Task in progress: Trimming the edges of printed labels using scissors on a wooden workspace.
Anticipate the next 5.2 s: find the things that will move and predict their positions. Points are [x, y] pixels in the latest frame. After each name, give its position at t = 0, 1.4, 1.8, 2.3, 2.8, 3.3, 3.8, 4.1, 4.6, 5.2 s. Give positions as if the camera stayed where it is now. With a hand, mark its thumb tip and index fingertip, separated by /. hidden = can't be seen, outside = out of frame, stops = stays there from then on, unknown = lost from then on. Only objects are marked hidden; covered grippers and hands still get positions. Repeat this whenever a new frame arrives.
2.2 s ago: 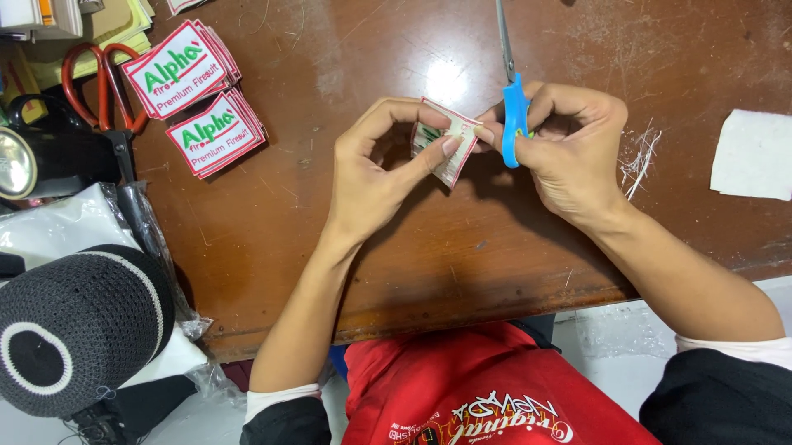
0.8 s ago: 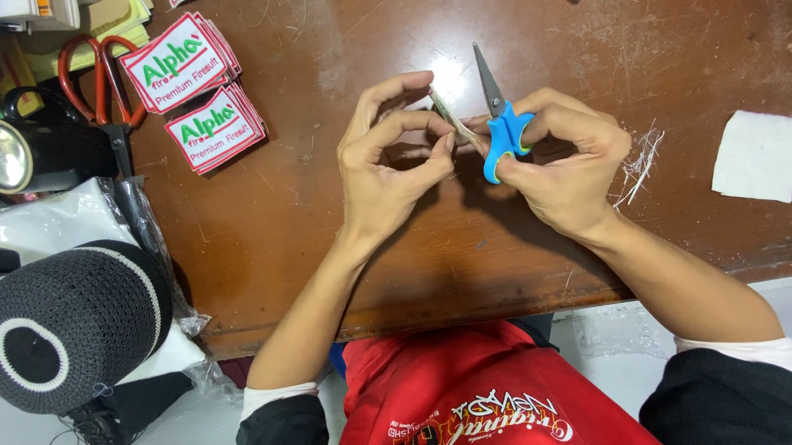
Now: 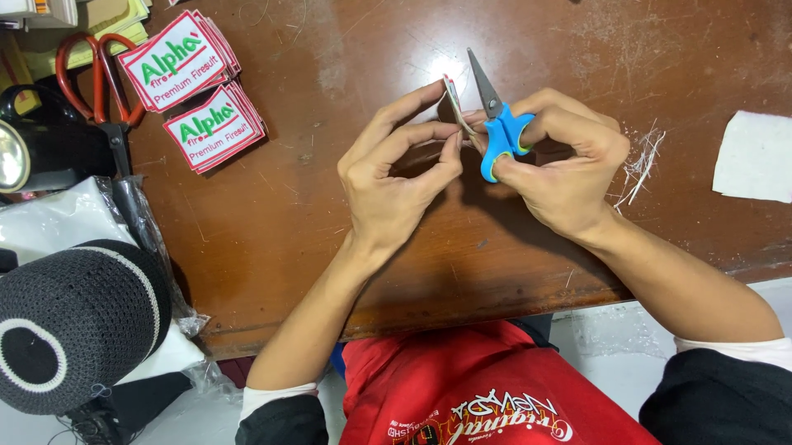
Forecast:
blue-handled scissors: [500, 119] [476, 159] [472, 160] [472, 156] [473, 158] [475, 161] [477, 162] [476, 161] [479, 170] [473, 166]
red-bordered Alpha label: [457, 109] [392, 97] stops
left hand: [457, 137]/[457, 124] [403, 122]/[394, 109] [403, 124]/[393, 112] [403, 123]/[393, 114] stops
right hand: [483, 141]/[524, 161] [487, 213]/[516, 218] [487, 212]/[512, 221] [489, 205]/[510, 215] [490, 207]/[525, 216] [493, 207]/[524, 216] [495, 209]/[526, 217] [495, 210]/[527, 216] [498, 223]/[533, 221] [492, 216]/[531, 219]

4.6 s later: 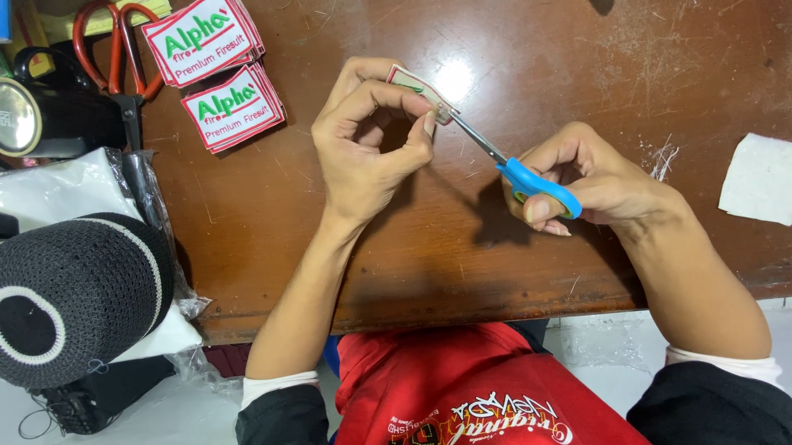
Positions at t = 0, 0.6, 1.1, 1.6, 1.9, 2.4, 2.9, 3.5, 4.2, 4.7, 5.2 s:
blue-handled scissors: [509, 167] [503, 162] [502, 173] [501, 161] [501, 160] [535, 122] [554, 77] [549, 75] [549, 79] [566, 66] [587, 64]
red-bordered Alpha label: [423, 91] [428, 93] [423, 93] [426, 94] [426, 94] [423, 83] [473, 121] [488, 123] [477, 132] [475, 105] [488, 119]
left hand: [432, 117]/[426, 107] [436, 119]/[429, 109] [432, 117]/[426, 107] [436, 119]/[429, 109] [433, 120]/[426, 110] [430, 105]/[428, 88] [460, 123]/[431, 62] [469, 125]/[461, 86] [475, 135]/[477, 118] [459, 119]/[457, 79] [444, 126]/[454, 65]
right hand: [527, 219]/[556, 221] [519, 212]/[555, 219] [520, 225]/[546, 227] [516, 216]/[537, 223] [515, 216]/[532, 220] [518, 183]/[537, 187] [507, 130]/[544, 132] [513, 118]/[556, 130] [508, 126]/[559, 137] [524, 107]/[572, 128] [534, 99]/[573, 118]

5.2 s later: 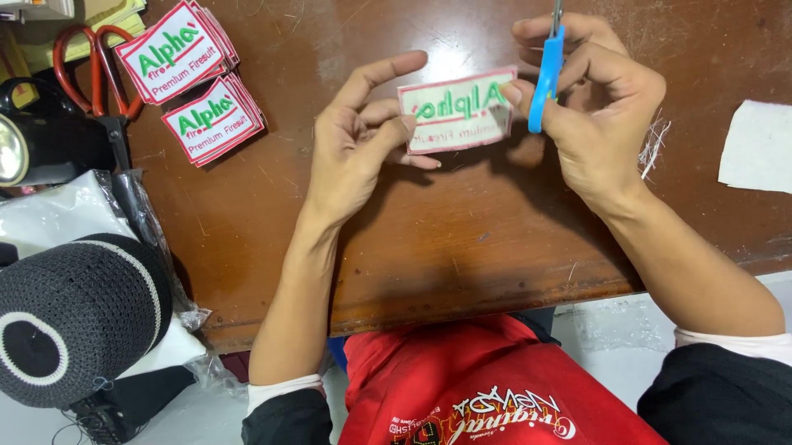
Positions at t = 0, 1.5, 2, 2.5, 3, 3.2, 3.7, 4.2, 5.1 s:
blue-handled scissors: [553, 47] [494, 123] [556, 31] [539, 60] [508, 79] [520, 64] [470, 146] [466, 144] [461, 148]
red-bordered Alpha label: [458, 112] [466, 115] [478, 61] [501, 69] [481, 90] [457, 67] [393, 35] [394, 34] [385, 33]
left hand: [414, 123]/[418, 60] [431, 124]/[432, 84] [410, 97]/[436, 79] [469, 141]/[473, 135] [467, 146]/[470, 144] [447, 129]/[457, 132] [384, 102]/[395, 105] [390, 107]/[397, 107] [383, 107]/[388, 109]
right hand: [503, 88]/[545, 104] [486, 126]/[531, 147] [508, 83]/[534, 87] [501, 90]/[556, 116] [499, 108]/[533, 120] [479, 111]/[518, 114] [484, 195]/[500, 206] [486, 189]/[496, 208] [473, 196]/[487, 204]

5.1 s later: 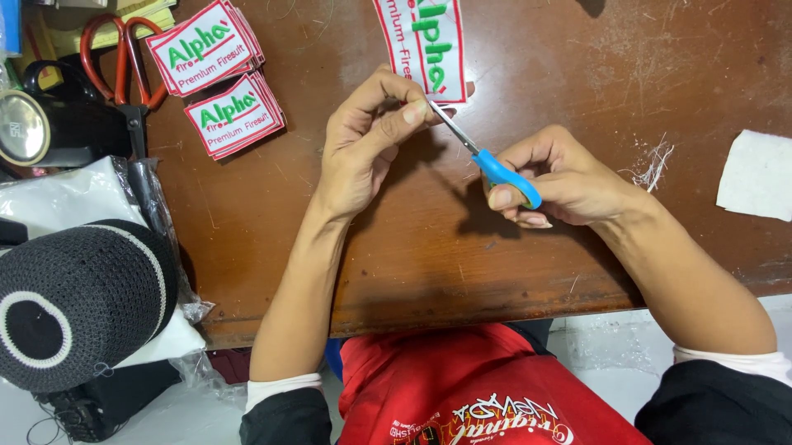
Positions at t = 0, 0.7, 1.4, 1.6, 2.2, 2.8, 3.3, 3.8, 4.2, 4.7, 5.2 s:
blue-handled scissors: [481, 157] [550, 74] [570, 54] [560, 63] [570, 54] [537, 120] [593, 58] [588, 57] [580, 51] [541, 63] [533, 122]
red-bordered Alpha label: [423, 44] [506, 80] [522, 66] [514, 73] [523, 64] [491, 110] [538, 59] [533, 62] [522, 70] [490, 108] [466, 88]
left hand: [415, 113]/[419, 115] [491, 151]/[488, 158] [483, 144]/[455, 120] [493, 139]/[481, 113] [475, 128]/[474, 122] [476, 138]/[492, 133] [481, 136]/[489, 130] [478, 144]/[481, 110] [485, 146]/[485, 133] [497, 175]/[493, 182] [435, 117]/[419, 131]
right hand: [491, 203]/[503, 212] [511, 113]/[566, 137] [530, 92]/[581, 123] [521, 102]/[569, 130] [526, 91]/[567, 117] [519, 130]/[551, 150] [545, 86]/[588, 116] [538, 88]/[580, 119] [534, 91]/[577, 117] [514, 109]/[550, 124] [538, 185]/[528, 189]

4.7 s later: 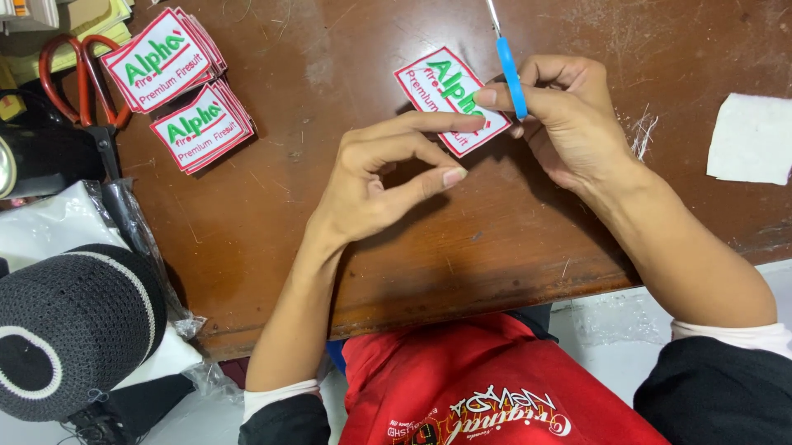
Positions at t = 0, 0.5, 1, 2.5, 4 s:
blue-handled scissors: [502, 47] [494, 113] [456, 147] [511, 60] [504, 64]
red-bordered Alpha label: [452, 100] [419, 83] [381, 60] [394, 69] [426, 95]
left hand: [461, 172]/[459, 180] [389, 117]/[376, 132] [373, 105]/[371, 115] [409, 124]/[401, 137] [463, 130]/[456, 117]
right hand: [480, 98]/[519, 111] [503, 180]/[497, 183] [463, 203]/[488, 204] [484, 109]/[473, 108] [469, 103]/[518, 132]

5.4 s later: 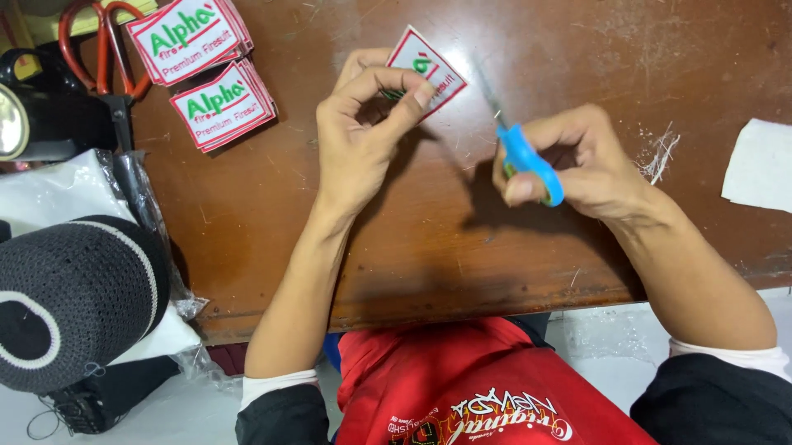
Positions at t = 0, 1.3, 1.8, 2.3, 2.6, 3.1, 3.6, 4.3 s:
blue-handled scissors: [509, 132] [507, 119] [591, 37] [636, 27] [607, 29] [487, 134] [486, 133] [478, 131]
red-bordered Alpha label: [421, 77] [413, 66] [493, 87] [521, 59] [497, 79] [423, 47] [431, 55] [422, 42]
left hand: [429, 89]/[427, 86] [415, 84]/[419, 82] [476, 128]/[475, 123] [475, 142]/[438, 99] [499, 137]/[450, 50] [417, 85]/[369, 17] [421, 89]/[380, 23] [422, 90]/[391, 35]
right hand: [508, 197]/[512, 193] [486, 172]/[515, 179] [538, 72]/[583, 109] [582, 50]/[622, 97] [552, 71]/[591, 107] [488, 187]/[491, 193] [492, 179]/[498, 198] [495, 176]/[481, 197]

